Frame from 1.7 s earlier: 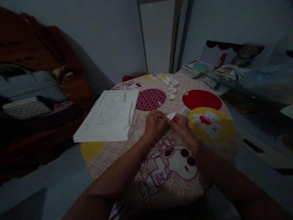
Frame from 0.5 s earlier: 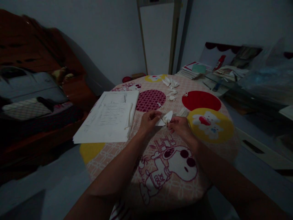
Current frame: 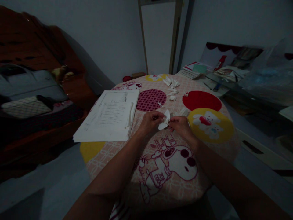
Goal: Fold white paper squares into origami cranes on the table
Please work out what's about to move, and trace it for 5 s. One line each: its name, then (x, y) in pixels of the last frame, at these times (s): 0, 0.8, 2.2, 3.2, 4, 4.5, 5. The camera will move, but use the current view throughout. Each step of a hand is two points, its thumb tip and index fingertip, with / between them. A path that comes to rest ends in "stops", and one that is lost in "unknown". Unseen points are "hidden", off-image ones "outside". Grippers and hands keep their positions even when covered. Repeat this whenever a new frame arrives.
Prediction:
left hand: (164, 120)/(164, 118) (158, 120)/(157, 119) (160, 121)/(159, 120) (159, 122)/(158, 122) (163, 125)/(163, 121) (163, 118)/(164, 120) unknown
right hand: (169, 124)/(168, 123) (169, 124)/(168, 124) (179, 150)/(183, 157) (175, 131)/(174, 132) (167, 126)/(164, 125) stops

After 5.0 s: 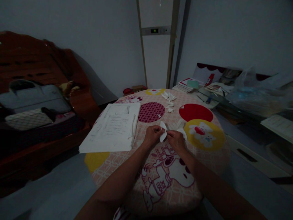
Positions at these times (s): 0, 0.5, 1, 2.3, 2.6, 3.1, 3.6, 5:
right hand: (167, 135)/(164, 137) (167, 134)/(165, 137) (166, 133)/(165, 136) (166, 134)/(165, 137) (166, 133)/(165, 136) (169, 130)/(168, 134) (168, 132)/(169, 135) (169, 131)/(171, 136)

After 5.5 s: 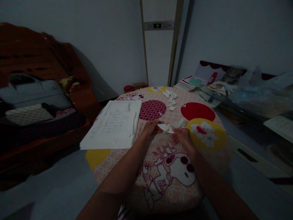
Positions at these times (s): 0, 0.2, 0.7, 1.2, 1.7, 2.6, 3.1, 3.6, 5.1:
white origami crane with pointed tips: (172, 103) (172, 103) (172, 103) (172, 103) (172, 103) (172, 103) (172, 103) (172, 103) (166, 116)
left hand: (161, 120)/(163, 123) (161, 120)/(163, 122) (165, 124)/(165, 125) (166, 121)/(163, 131) (166, 121)/(164, 131) (159, 117)/(159, 128) (155, 122)/(154, 127) (155, 122)/(155, 128) (163, 122)/(160, 116)
right hand: (171, 128)/(173, 133) (172, 128)/(173, 133) (171, 129)/(172, 132) (172, 127)/(173, 132) (174, 125)/(175, 134) (176, 124)/(173, 135) (198, 121)/(192, 126) (180, 103)/(178, 103) (167, 118)/(165, 120)

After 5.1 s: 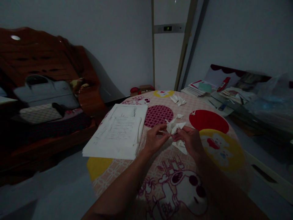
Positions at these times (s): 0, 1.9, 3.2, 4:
white origami crane with broad wings: (180, 145) (178, 135) stops
white origami crane with pointed tips: (174, 126) hidden hidden (168, 131)
right hand: (176, 130)/(174, 131) (180, 141)/(182, 144) stops

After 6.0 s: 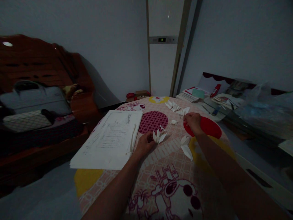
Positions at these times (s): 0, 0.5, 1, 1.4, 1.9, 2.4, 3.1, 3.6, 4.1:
white origami crane with broad wings: (184, 111) (178, 112) (174, 113) stops
white origami crane with pointed tips: (159, 137) (160, 137) (160, 137) (160, 137) (160, 136) (160, 137) (158, 135) (161, 134) (180, 117)
small crumpled paper scrap: (174, 122) (174, 122) (174, 122) (174, 122) (174, 122) (174, 122) (185, 127) (194, 131) (198, 148)
thin twisted paper scrap: (162, 128) (162, 128) (162, 128) (162, 128) (162, 128) (162, 128) (161, 128) (190, 124) (195, 139)
tiny white paper scrap: (188, 119) (188, 119) (188, 119) (187, 118) (182, 116) (180, 114) (180, 115) (180, 115) hidden
left hand: (157, 143)/(158, 137) (157, 143)/(159, 138) (157, 142)/(158, 137) (157, 142)/(158, 137) (157, 142)/(158, 137) (158, 142)/(158, 137) (158, 141)/(157, 136) (160, 139)/(159, 134) (175, 122)/(176, 118)

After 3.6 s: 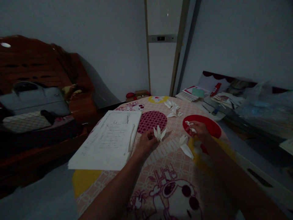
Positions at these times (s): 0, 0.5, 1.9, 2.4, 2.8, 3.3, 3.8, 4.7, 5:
white origami crane with pointed tips: (159, 134) (179, 116) (182, 116) (182, 116) (182, 115) (187, 115) stops
partly folded white paper diamond: (187, 150) (187, 150) (176, 150) (151, 133) (154, 136) stops
small crumpled paper scrap: (193, 130) (196, 148) (193, 146) (175, 151) stops
thin twisted paper scrap: (189, 123) (193, 139) (191, 138) (167, 152) stops
left hand: (159, 139)/(158, 134) (174, 122)/(175, 117) (177, 145)/(177, 142) (154, 133)/(152, 135) (156, 135)/(154, 135) stops
right hand: (188, 126)/(188, 126) (188, 138)/(187, 135) (185, 140)/(185, 141) (178, 127)/(178, 128) (183, 116)/(183, 120) (192, 114)/(190, 115) (175, 119)/(172, 119) (176, 123)/(174, 121) (176, 123)/(174, 120)

